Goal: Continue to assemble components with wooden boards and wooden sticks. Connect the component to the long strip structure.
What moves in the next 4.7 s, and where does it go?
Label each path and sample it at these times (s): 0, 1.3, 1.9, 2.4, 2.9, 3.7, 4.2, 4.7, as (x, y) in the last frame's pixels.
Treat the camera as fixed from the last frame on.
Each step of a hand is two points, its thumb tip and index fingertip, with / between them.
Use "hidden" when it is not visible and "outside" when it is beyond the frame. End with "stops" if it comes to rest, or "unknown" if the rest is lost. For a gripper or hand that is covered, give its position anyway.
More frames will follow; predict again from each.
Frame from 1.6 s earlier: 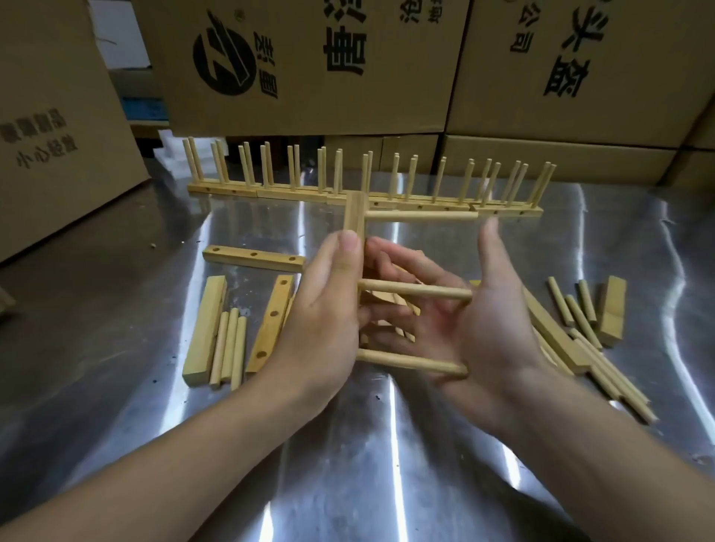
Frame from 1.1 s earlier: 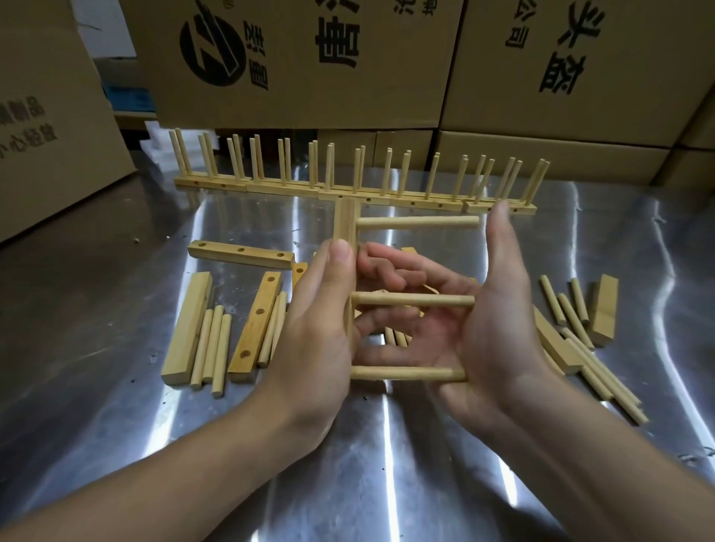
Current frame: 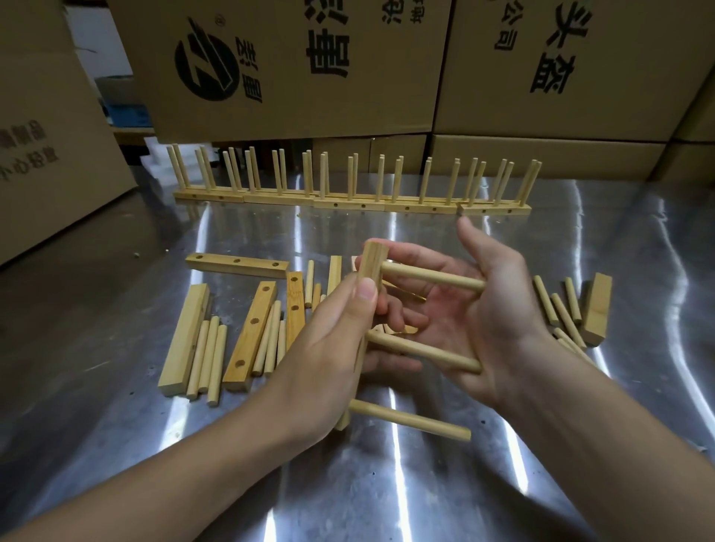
wooden board with three pegs: (362, 330) (329, 238) (343, 241) (192, 215) (195, 208) (201, 194) stops
pale wooden board with holes: (183, 338) (183, 338) (183, 338) (183, 338) (183, 338) (183, 338) (177, 335) (197, 252)
left hand: (373, 281)/(399, 316) (298, 227)/(293, 209) (289, 240)/(296, 225) (160, 216)/(155, 207) unknown
right hand: (456, 219)/(366, 256) (365, 263)/(370, 252) (396, 261)/(397, 235) (404, 256)/(410, 228) unknown

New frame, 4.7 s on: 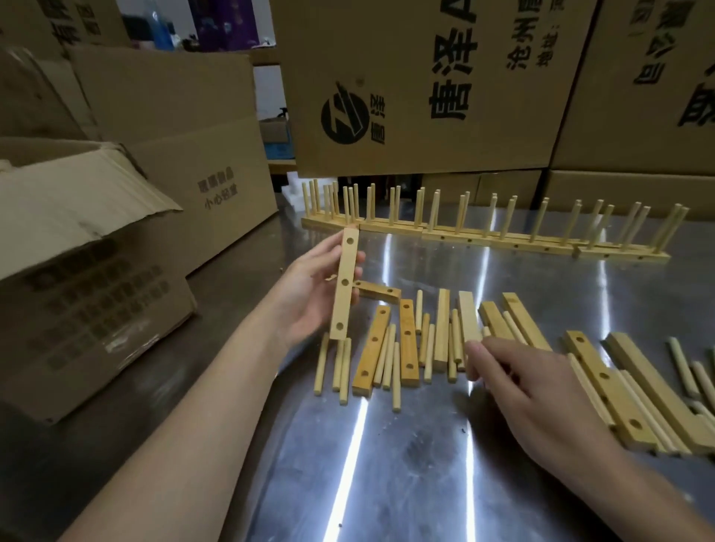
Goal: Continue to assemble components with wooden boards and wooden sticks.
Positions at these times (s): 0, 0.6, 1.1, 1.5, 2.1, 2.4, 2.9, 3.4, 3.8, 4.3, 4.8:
pale wooden board with holes: (344, 283) (308, 277) (333, 285) (380, 319) (379, 318) (388, 317) (402, 325) (410, 332) (412, 334) (415, 337) (409, 328)
round wooden stick: (322, 363) (352, 340) (383, 317) (436, 304) (446, 287) (465, 291) (464, 292) (481, 281) (477, 283) (480, 289) (479, 300)
left hand: (345, 251)/(360, 233) (309, 251)/(324, 239) (339, 241)/(366, 244) (429, 303)/(428, 308) (426, 307)/(430, 304) (404, 259)/(437, 288) (412, 274)/(446, 292) (425, 283)/(451, 294) (424, 282)/(447, 289) (428, 284)/(451, 294) (432, 275)/(453, 293)
right hand: (469, 339)/(481, 382) (315, 377)/(289, 366) (425, 292)/(407, 281) (480, 284)/(462, 274) (466, 287)/(445, 280) (467, 285)/(447, 297) (468, 286)/(449, 294) (475, 288)/(477, 279) (472, 291)/(474, 281) (467, 295)/(470, 291) (454, 303)/(462, 301)

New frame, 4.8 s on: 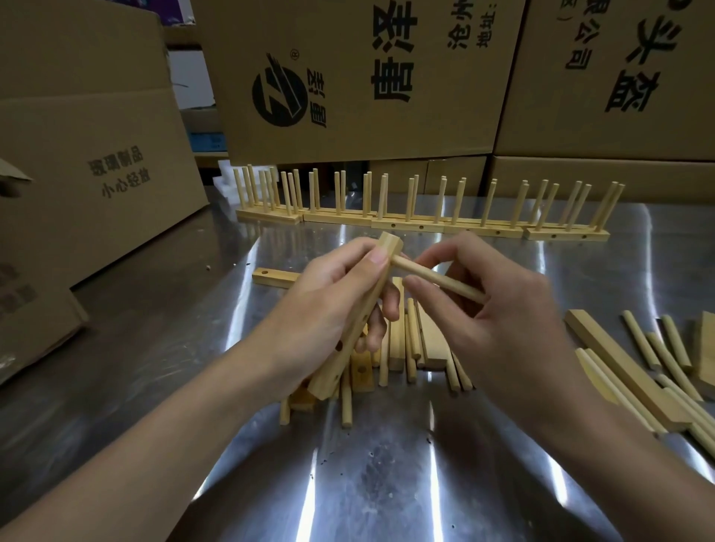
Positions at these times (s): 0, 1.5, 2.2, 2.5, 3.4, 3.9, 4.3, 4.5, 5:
pale wooden board with holes: (355, 316) (362, 321) (357, 300) (264, 267) (248, 278) (278, 285) (298, 293) (299, 293) (306, 297)
round wooden stick: (439, 279) (435, 289) (432, 276) (297, 193) (247, 204) (297, 208) (331, 217) (331, 218) (342, 219)
round wooden stick: (270, 380) (270, 380) (270, 380) (270, 380) (264, 391) (390, 273) (397, 266) (395, 283) (387, 298)
left hand: (383, 252)/(409, 273) (390, 258)/(400, 301) (380, 244)/(391, 275) (256, 207)/(284, 225) (234, 239)/(253, 240) (271, 235)/(292, 243) (299, 235)/(323, 250) (301, 236)/(325, 252) (310, 238)/(334, 254)
right hand: (410, 283)/(420, 281) (403, 285)/(408, 288) (436, 217)/(389, 264) (389, 291)/(378, 278) (263, 472)/(255, 444) (437, 288)/(404, 283) (411, 284)/(394, 280) (406, 289)/(375, 285) (390, 308)/(368, 304)

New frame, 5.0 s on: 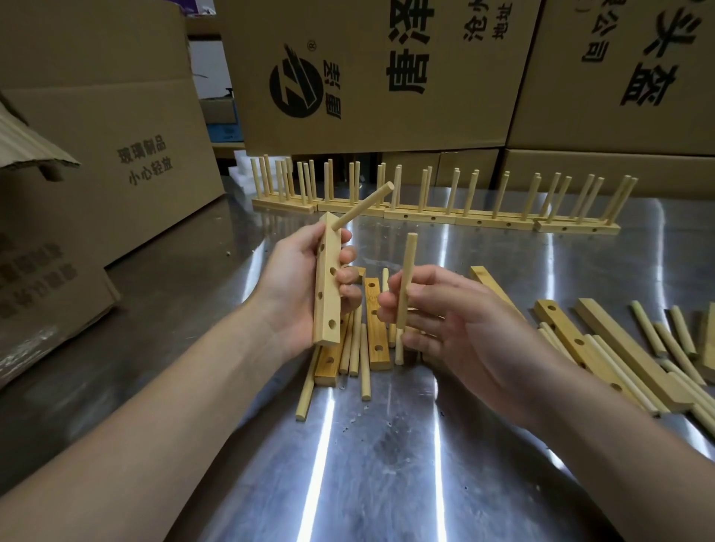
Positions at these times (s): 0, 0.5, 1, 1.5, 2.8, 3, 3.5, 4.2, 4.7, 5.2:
pale wooden board with holes: (327, 279) (331, 281) (354, 286) (364, 294) (348, 285) (351, 287) (360, 294) (390, 310) (399, 320) (397, 315)
round wooden stick: (363, 206) (366, 207) (412, 216) (439, 248) (398, 211) (404, 217) (424, 232) (476, 249) (476, 246) (453, 234)
round wooden stick: (407, 280) (397, 286) (413, 293) (420, 299) (413, 277) (412, 283) (418, 293) (445, 314) (411, 314) (426, 303)
left hand: (331, 224)/(354, 239) (336, 225)/(358, 241) (361, 219)/(395, 242) (383, 229)/(413, 254) (348, 218)/(383, 243) (355, 219)/(388, 244) (366, 222)/(399, 246) (405, 228)/(436, 254) (397, 235)/(457, 262) (390, 230)/(426, 254)
right hand: (409, 290)/(388, 286) (400, 301)/(390, 306) (399, 288)/(398, 298) (395, 298)/(399, 309) (417, 283)/(432, 279) (418, 288)/(426, 287) (399, 298)/(382, 294) (414, 314)/(417, 342) (412, 310)/(400, 346) (442, 302)/(444, 308)

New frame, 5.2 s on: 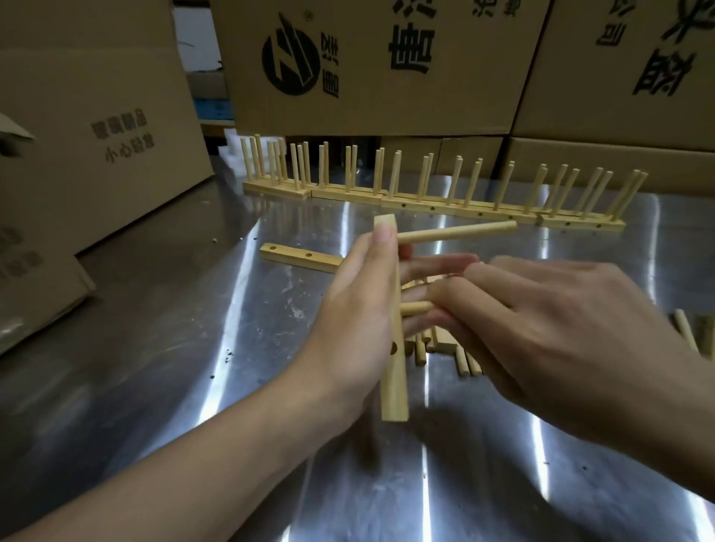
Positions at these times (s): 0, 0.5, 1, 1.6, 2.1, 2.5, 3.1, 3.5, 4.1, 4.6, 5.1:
pale wooden board with holes: (392, 317) (387, 333) (354, 299) (354, 299) (258, 235) (273, 256) (313, 279) (314, 285) (315, 286) (323, 286) (344, 293)
round wooden stick: (457, 231) (442, 258) (391, 215) (406, 223) (277, 155) (286, 178) (345, 194) (345, 204) (353, 216) (364, 218) (399, 223)
round wooden stick: (425, 307) (408, 326) (379, 286) (372, 295) (300, 203) (302, 218) (357, 240) (358, 247) (365, 262) (376, 268) (406, 284)
round wooden stick: (288, 408) (288, 408) (288, 408) (288, 408) (288, 408) (332, 355) (392, 284) (387, 304) (378, 313) (376, 330) (363, 356)
left hand: (387, 225)/(426, 251) (378, 240)/(417, 267) (326, 214)/(377, 225) (339, 211)/(376, 231) (221, 170)/(267, 196) (258, 203)/(279, 224) (311, 213)/(331, 238) (310, 220)/(328, 245) (309, 217)/(329, 247) (315, 214)/(340, 245) (334, 205)/(365, 244)
right hand: (443, 307)/(444, 312) (451, 366)/(440, 358) (385, 308)/(402, 289) (424, 323)/(413, 325) (356, 276)/(351, 226) (287, 404)/(293, 420) (422, 281)/(419, 266) (421, 301)/(416, 282) (409, 313)/(407, 294) (399, 323)/(394, 342) (365, 357)/(408, 359)

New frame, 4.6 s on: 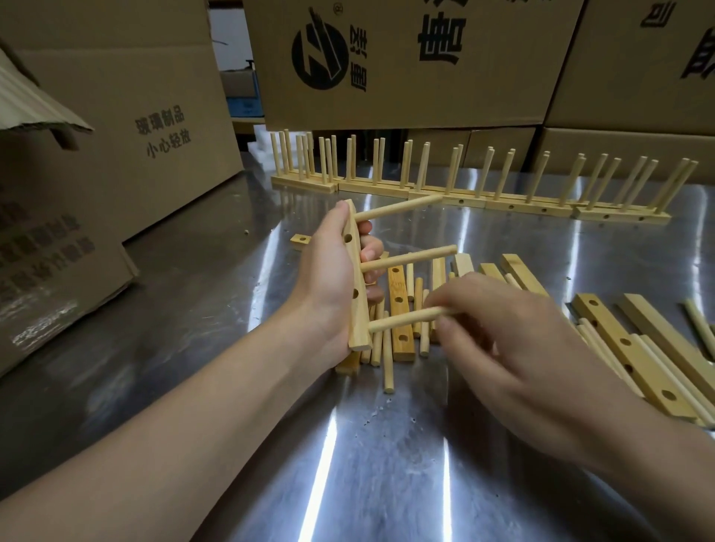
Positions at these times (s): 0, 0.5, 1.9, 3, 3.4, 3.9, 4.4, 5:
pale wooden board with holes: (355, 275) (378, 281) (376, 290) (402, 297) (400, 300) (360, 269) (368, 274) (352, 263)
round wooden stick: (398, 207) (434, 211) (417, 213) (469, 229) (469, 229) (415, 185) (436, 205) (417, 181)
round wooden stick: (409, 257) (440, 272) (431, 270) (466, 296) (470, 300) (426, 254) (438, 275) (422, 252)
round wooden stick: (411, 317) (397, 342) (403, 344) hidden hidden hidden hidden hidden
left hand: (348, 204)/(373, 234) (369, 194)/(399, 232) (359, 202)/(390, 235) (408, 199)/(424, 253) (408, 203)/(423, 256) (351, 172)/(376, 221) (373, 177)/(386, 235) (348, 159)/(365, 218)
right hand: (436, 310)/(430, 329) (403, 341)/(445, 346) (426, 352)/(414, 341) (423, 405)/(442, 410) (423, 370)/(429, 382) (381, 362)/(411, 356) (400, 340)/(391, 346) (391, 325)/(384, 332)

